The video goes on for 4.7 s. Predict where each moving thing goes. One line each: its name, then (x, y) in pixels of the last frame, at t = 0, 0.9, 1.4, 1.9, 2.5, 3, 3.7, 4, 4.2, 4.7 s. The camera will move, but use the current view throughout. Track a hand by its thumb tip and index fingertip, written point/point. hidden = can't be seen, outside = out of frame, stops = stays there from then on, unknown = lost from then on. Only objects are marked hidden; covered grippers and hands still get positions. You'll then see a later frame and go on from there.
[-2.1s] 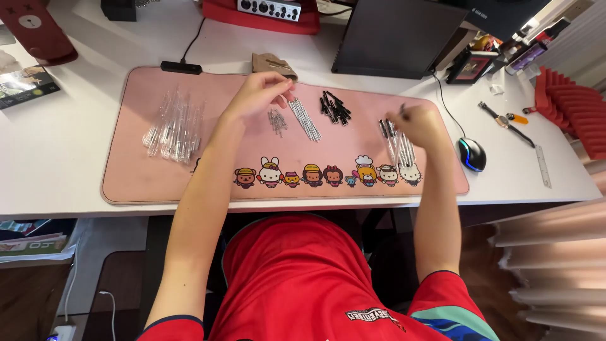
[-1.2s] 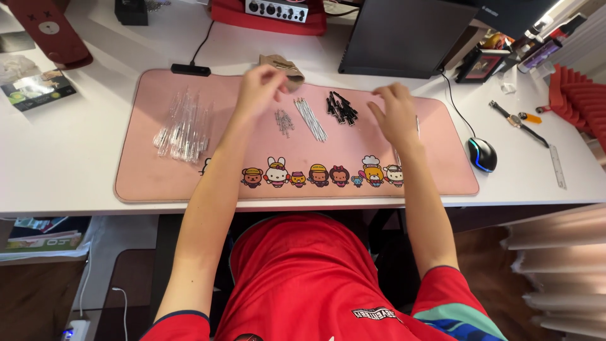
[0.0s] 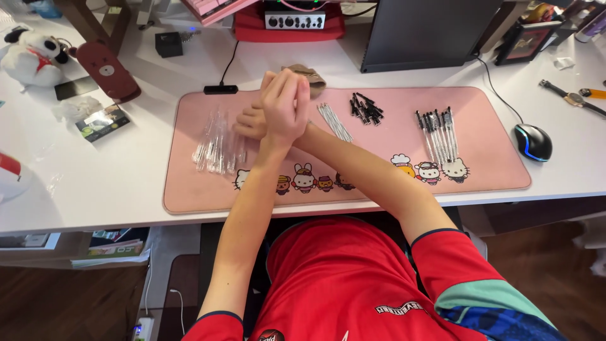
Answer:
clear plastic pen barrel: hidden hidden (269, 50) (278, 58) (291, 61) (313, 66) (320, 68) stops
brown patterned cloth: (309, 79) (309, 79) (309, 79) (297, 81) (312, 74) (313, 67) (313, 70) (313, 70) (317, 70) (311, 72)
left hand: (305, 78)/(307, 95) (288, 61)/(289, 61) (271, 72)/(276, 73) (278, 77)/(280, 76) (287, 78)/(289, 78) (311, 87)/(306, 85) (300, 81)/(306, 93) (309, 85)/(302, 86) (311, 84)/(301, 83) (299, 78)/(307, 100)
right hand: (279, 94)/(273, 88) (290, 75)/(278, 75) (298, 57)/(299, 40) (297, 70)/(297, 65) (323, 61)/(323, 58) (305, 70)/(305, 76) (318, 62)/(313, 71) (313, 68)/(308, 73) (312, 67)/(310, 77) (313, 69)/(311, 77)

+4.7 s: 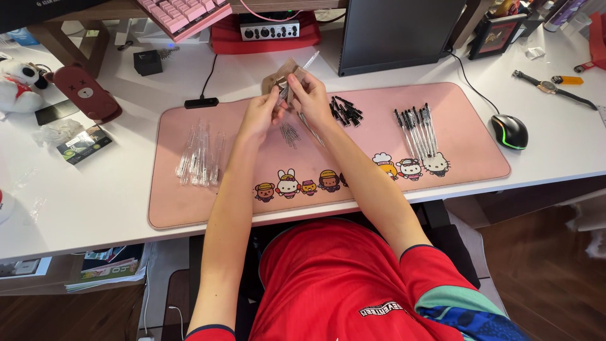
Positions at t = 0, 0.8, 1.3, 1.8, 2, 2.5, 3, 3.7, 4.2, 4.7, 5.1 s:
clear plastic pen barrel: (300, 72) (302, 73) (297, 80) (303, 74) (297, 79) (291, 79) (283, 78) (266, 79) (290, 89) stops
brown patterned cloth: (283, 78) (286, 79) (298, 77) (292, 76) (296, 77) (297, 79) (297, 79) (294, 80) stops
left hand: (277, 85)/(287, 106) (278, 82)/(288, 110) (275, 80)/(269, 101) (281, 81)/(279, 103) (276, 79)/(272, 102) (268, 75)/(267, 100) (276, 80)/(281, 81) (269, 78)/(275, 82) (297, 93)/(286, 97) stops
right hand: (289, 74)/(288, 83) (293, 71)/(287, 76) (318, 62)/(312, 67) (305, 66)/(297, 68) (316, 63)/(311, 69) (315, 63)/(309, 63) (313, 66)/(305, 68) (299, 65)/(295, 71) (294, 72)/(293, 80) (296, 68)/(296, 77) (295, 69)/(292, 74)

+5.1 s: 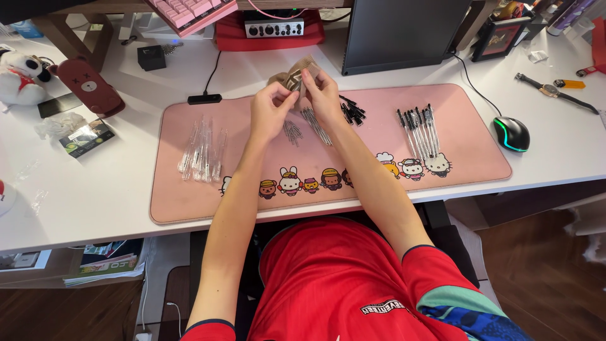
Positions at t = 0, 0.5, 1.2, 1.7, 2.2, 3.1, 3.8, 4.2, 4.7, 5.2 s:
clear plastic pen barrel: (294, 87) (298, 84) (299, 83) (305, 81) (303, 83) (303, 85) (303, 83) (295, 78) (301, 82) (293, 75)
left hand: (299, 93)/(295, 96) (300, 91)/(298, 97) (297, 90)/(292, 103) (296, 92)/(294, 101) (297, 92)/(296, 100) (298, 92)/(299, 102) (298, 91)/(297, 99) (289, 87)/(292, 94) (296, 91)/(297, 99) (287, 86)/(286, 90)
right hand: (300, 68)/(297, 73) (308, 68)/(303, 69) (307, 68)/(301, 75) (317, 65)/(309, 65) (310, 66)/(306, 70) (315, 65)/(311, 79) (315, 63)/(311, 76) (315, 63)/(309, 73) (312, 66)/(307, 73) (310, 61)/(307, 75)

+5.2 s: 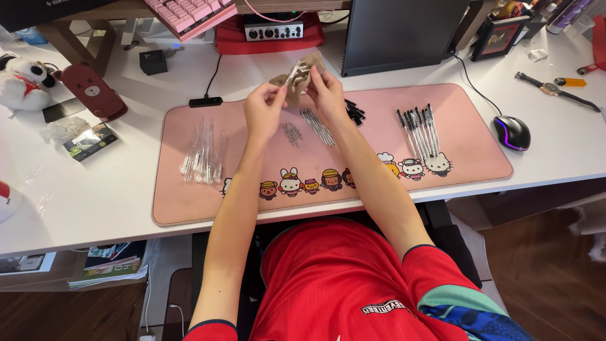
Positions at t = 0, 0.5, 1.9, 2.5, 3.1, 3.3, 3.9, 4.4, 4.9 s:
clear plastic pen barrel: (292, 77) (294, 86) (300, 79) (300, 88) (296, 82) (288, 80) (244, 46) (244, 43) (250, 44)
brown patterned cloth: (300, 78) (294, 78) (295, 80) (303, 81) (300, 82) (300, 82) (285, 69) (272, 88) (283, 86)
left hand: (285, 88)/(285, 92) (297, 95)/(291, 95) (292, 90)/(295, 99) (285, 90)/(287, 101) (278, 82)/(276, 84) (278, 80)/(273, 78) (252, 74)/(250, 71) (255, 67)/(252, 65) (259, 70)/(255, 66)
right hand: (308, 64)/(305, 77) (299, 70)/(296, 78) (302, 71)/(297, 79) (323, 66)/(316, 64) (318, 67)/(316, 72) (315, 68)/(314, 73) (283, 51)/(288, 50) (285, 109)/(285, 102) (300, 138)/(303, 130)

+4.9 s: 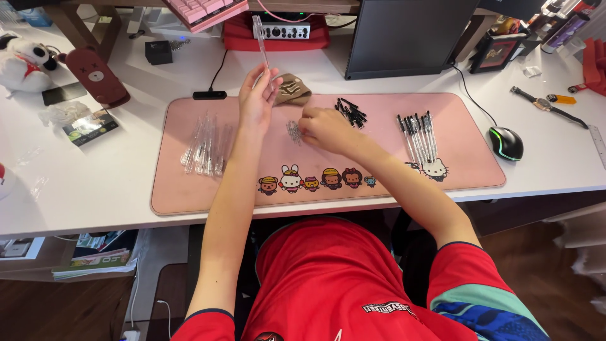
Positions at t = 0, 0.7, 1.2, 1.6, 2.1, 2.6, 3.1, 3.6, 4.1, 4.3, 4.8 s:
clear plastic pen barrel: (261, 44) (265, 44) (264, 47) (294, 63) (321, 90) (324, 91) (325, 92) (325, 91) stops
small metal spring: hidden hidden (301, 121) (323, 93) (338, 73) (340, 74) (342, 75) hidden hidden hidden hidden
left hand: (269, 69)/(265, 65) (271, 71)/(267, 67) (271, 71)/(268, 67) (293, 83)/(293, 77) (309, 102)/(314, 100) (310, 103)/(316, 102) (309, 104)/(315, 102) (309, 103)/(314, 102) stops
right hand: (304, 139)/(307, 132) (306, 132)/(305, 126) (303, 117)/(301, 110) (329, 81)/(325, 72) (350, 69)/(350, 68) (350, 70)/(351, 68) (349, 72)/(351, 69) (346, 73)/(345, 71) (343, 73)/(343, 73) (343, 74)/(341, 72) (338, 77)/(338, 72)

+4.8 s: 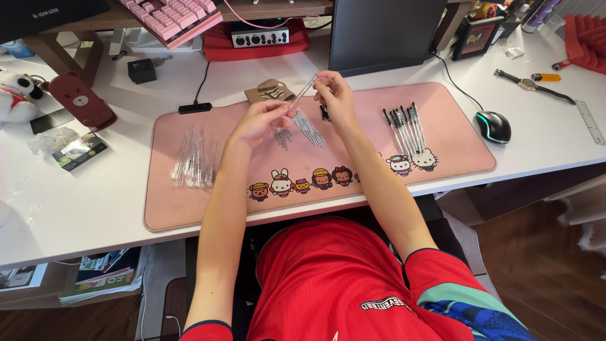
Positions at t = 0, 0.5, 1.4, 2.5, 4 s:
clear plastic pen barrel: (302, 94) (300, 94) (305, 97) (295, 79) (293, 120)
left hand: (288, 107)/(293, 104) (288, 107)/(294, 105) (286, 104)/(296, 106) (206, 85)/(263, 78) (296, 110)/(302, 112)
right hand: (317, 81)/(316, 76) (317, 83)/(315, 76) (324, 75)/(323, 71) (319, 79)/(321, 76) (298, 96)/(294, 87)

